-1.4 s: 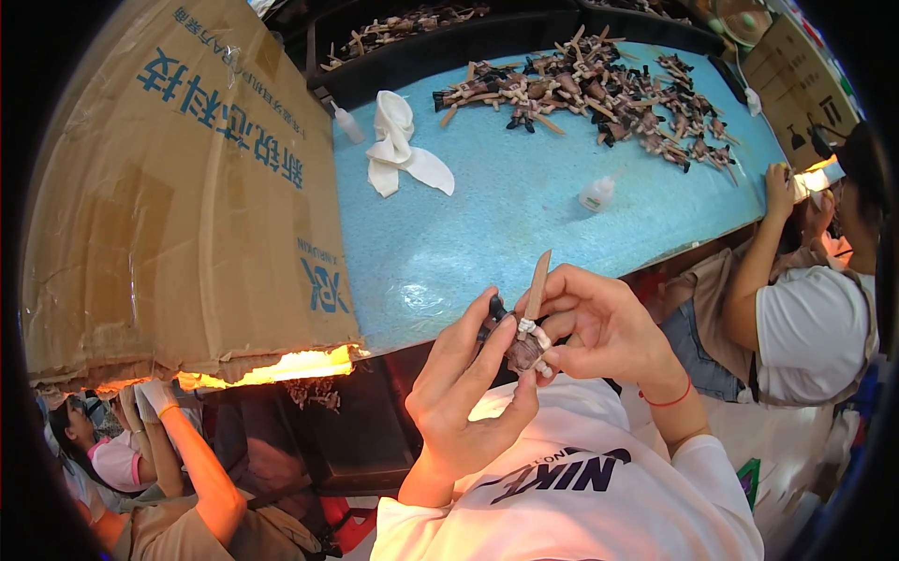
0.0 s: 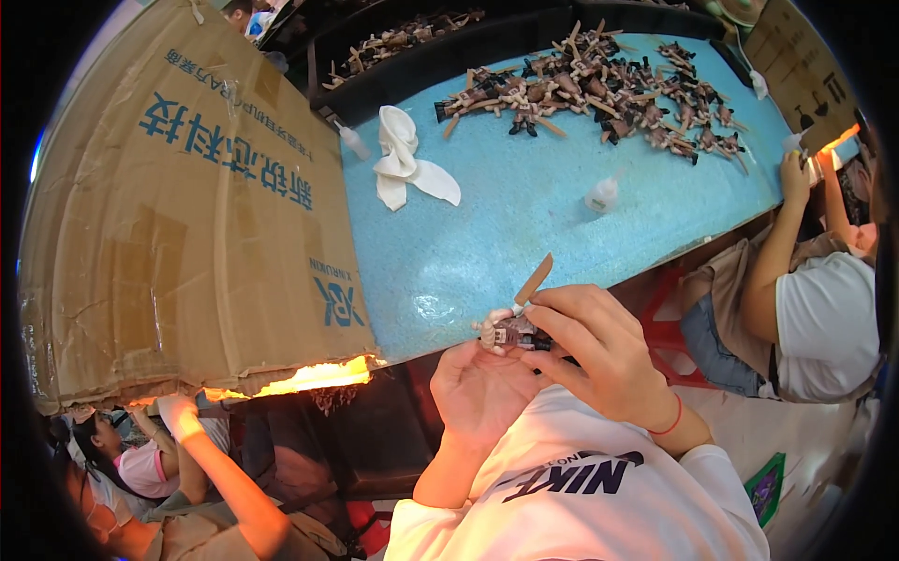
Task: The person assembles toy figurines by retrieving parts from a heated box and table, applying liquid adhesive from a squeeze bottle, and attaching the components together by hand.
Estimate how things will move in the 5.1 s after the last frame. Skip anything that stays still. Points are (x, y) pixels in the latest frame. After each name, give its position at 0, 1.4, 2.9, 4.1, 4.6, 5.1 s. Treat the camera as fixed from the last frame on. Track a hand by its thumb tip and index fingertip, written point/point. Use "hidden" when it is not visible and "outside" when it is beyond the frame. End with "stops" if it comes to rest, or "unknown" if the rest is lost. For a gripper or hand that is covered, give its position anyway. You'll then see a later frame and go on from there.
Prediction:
toy figurine with sword: (517, 332) (537, 357) (537, 351) (548, 351) (544, 352) (541, 353)
left hand: (456, 340)/(499, 313) (563, 390)/(533, 322) (560, 375)/(532, 322) (568, 371)/(543, 321) (565, 375)/(536, 323) (557, 372)/(532, 323)
right hand: (537, 359)/(536, 315) (561, 382)/(574, 270) (540, 375)/(531, 292) (551, 376)/(549, 293) (548, 377)/(545, 297) (544, 375)/(543, 298)

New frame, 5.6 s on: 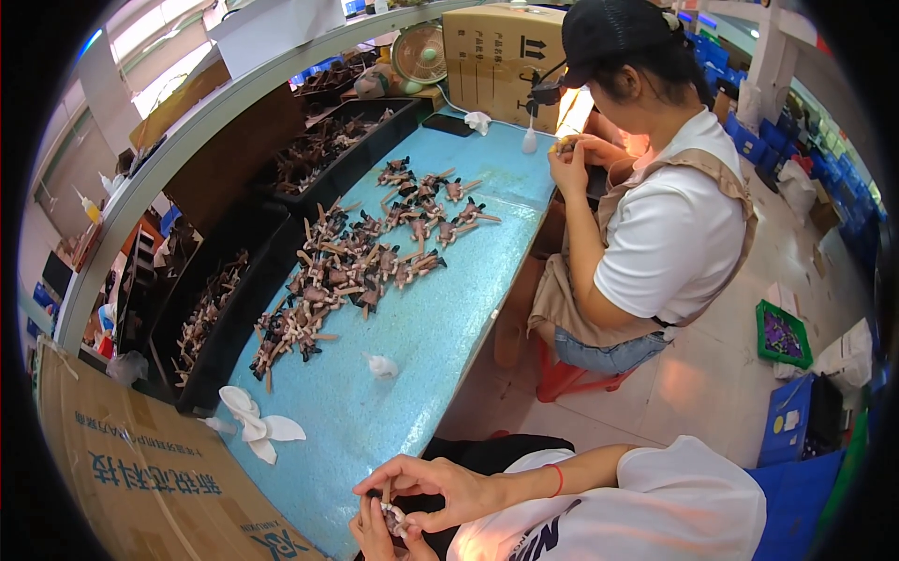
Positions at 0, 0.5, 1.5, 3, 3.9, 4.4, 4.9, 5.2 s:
toy figurine with sword: (391, 518) (393, 518) (395, 519) (388, 508) (200, 329) hidden hidden hidden
left hand: (411, 522)/(373, 502) (411, 522)/(372, 503) (412, 521)/(375, 504) (355, 529)/(381, 489) (191, 363)/(210, 329) (291, 394)/(300, 389) (393, 490)/(381, 485) outside
right hand: (410, 529)/(365, 483) (412, 529)/(367, 485) (414, 529)/(369, 485) (425, 500)/(385, 448) (435, 465)/(410, 454) (439, 429)/(425, 431) (437, 447)/(428, 449) (422, 465)/(414, 466)

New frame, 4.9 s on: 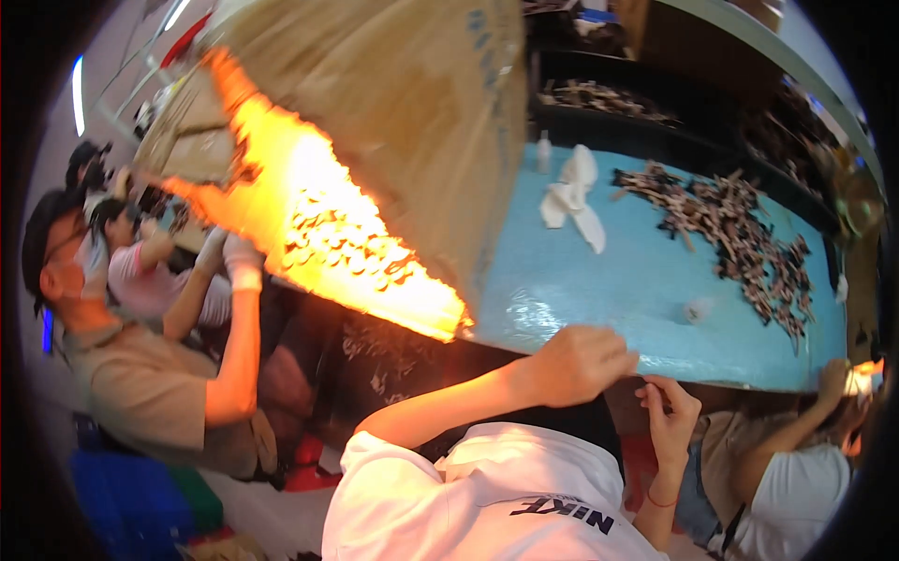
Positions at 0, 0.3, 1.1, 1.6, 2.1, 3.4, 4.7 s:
toy figurine with sword: hidden hidden hidden hidden hidden (727, 258) (647, 356)
small tan oval part: hidden hidden hidden hidden (588, 302) (604, 316) (604, 316)
left hand: (620, 371)/(624, 358) (437, 312)/(439, 308) (391, 205)/(391, 199) (381, 233)/(377, 232) (577, 300)/(577, 298) (584, 320)/(596, 311) (648, 370)/(652, 345)
right hand: (649, 388)/(645, 380) (628, 381)/(624, 374) (594, 395)/(592, 384) (596, 401)/(594, 390) (599, 410)/(602, 400) (724, 251)/(724, 244) (649, 380)/(672, 352)

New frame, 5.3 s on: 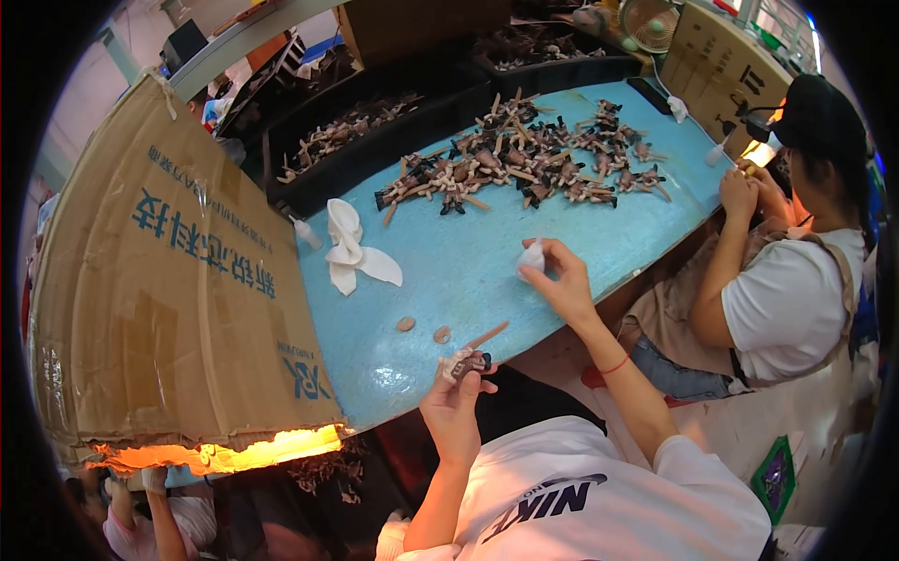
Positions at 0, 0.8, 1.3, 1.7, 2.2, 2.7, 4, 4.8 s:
toy figurine with sword: (466, 363) (464, 377) (468, 380) (467, 380) (467, 384) (468, 387) (471, 390) (465, 394)
glue squeeze bottle: (532, 259) (569, 394) (564, 404) (561, 405) (567, 401) (562, 404) (550, 415) (562, 406)
left hand: (472, 371)/(471, 354) (473, 386)/(449, 364) (473, 389)/(452, 368) (473, 386)/(451, 366) (479, 392)/(451, 371) (483, 395)/(455, 373) (485, 402)/(463, 380) (477, 402)/(462, 384)
right hand: (525, 274)/(531, 251) (552, 419)/(579, 380) (547, 426)/(568, 389) (545, 426)/(565, 390) (553, 423)/(575, 388) (544, 426)/(567, 392) (538, 444)/(560, 405) (546, 428)/(569, 398)

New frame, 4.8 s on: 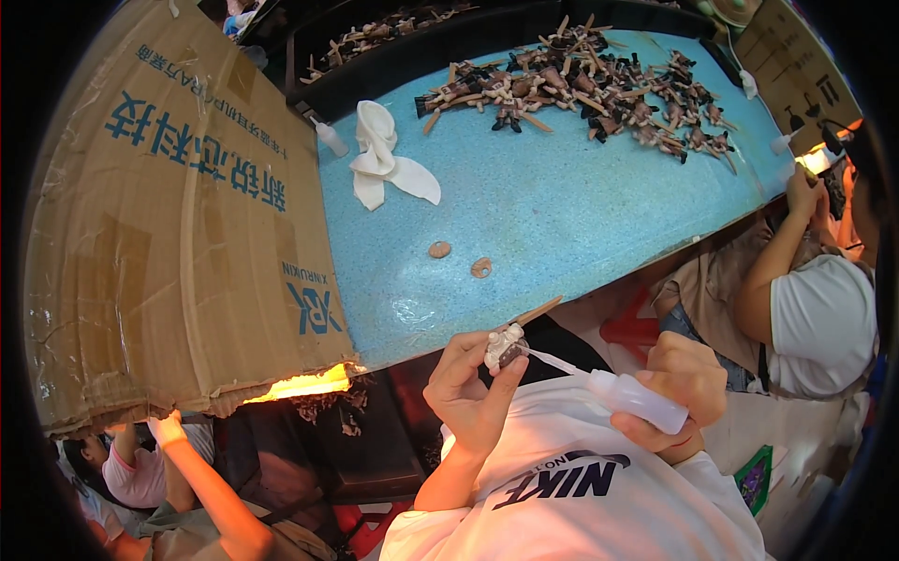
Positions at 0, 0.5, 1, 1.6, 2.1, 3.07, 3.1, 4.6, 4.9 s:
toy figurine with sword: (506, 349) (499, 345) (496, 348) (486, 349) (483, 348) (481, 348) (481, 349) (415, 336) (415, 339)
glue squeeze bottle: (636, 400) (671, 282) (652, 286) (640, 321) (606, 394) (641, 359) (651, 342) (578, 189) (578, 189)
left hand: (517, 361)/(503, 337) (509, 360)/(506, 339) (509, 361)/(491, 337) (504, 361)/(477, 333) (499, 362)/(472, 332) (495, 361)/(473, 339) (492, 360)/(475, 340) (420, 346)/(411, 322) (421, 344)/(410, 328)
right hand: (602, 413)/(637, 384) (677, 305)/(654, 267) (666, 306)/(637, 281) (635, 352)/(630, 299) (595, 413)/(606, 370) (619, 390)/(633, 335) (648, 374)/(654, 312) (571, 258)/(571, 237) (488, 276)/(481, 261)

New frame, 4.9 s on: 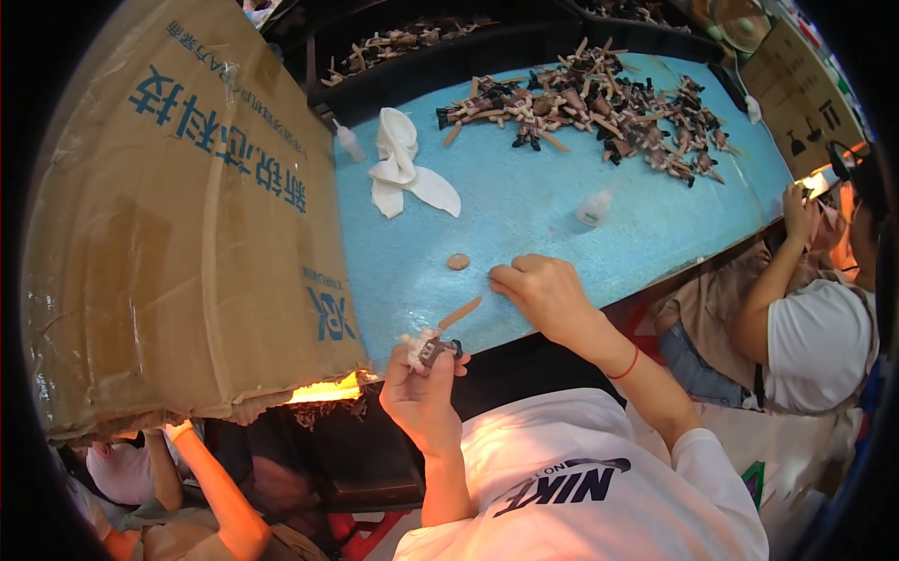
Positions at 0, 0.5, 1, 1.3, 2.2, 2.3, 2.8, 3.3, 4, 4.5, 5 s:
toy figurine with sword: (431, 351) (469, 350) (482, 354) (486, 357) (503, 352) (509, 356) (520, 361) (517, 349) (531, 356) stops
small tan oval part: (496, 282) (516, 347) (499, 366) (504, 365) (524, 363) (531, 369) hidden hidden hidden hidden hidden
left hand: (437, 356)/(427, 339) (484, 353)/(458, 342) (479, 362)/(462, 350) (481, 365)/(465, 352) (501, 376)/(482, 333) (508, 380)/(493, 336) (520, 389)/(512, 339) (504, 372)/(494, 322) (475, 349)/(528, 334) (478, 347)/(531, 340) (475, 352)/(537, 334)
right hand: (501, 291)/(494, 276) (531, 344)/(520, 324) (514, 360)/(501, 330) (514, 359)/(510, 329) (531, 360)/(521, 344) (542, 365)/(528, 349) (540, 378)/(528, 297) (543, 363)/(531, 282) (545, 378)/(554, 341) (557, 379)/(561, 343) (557, 380)/(558, 340)

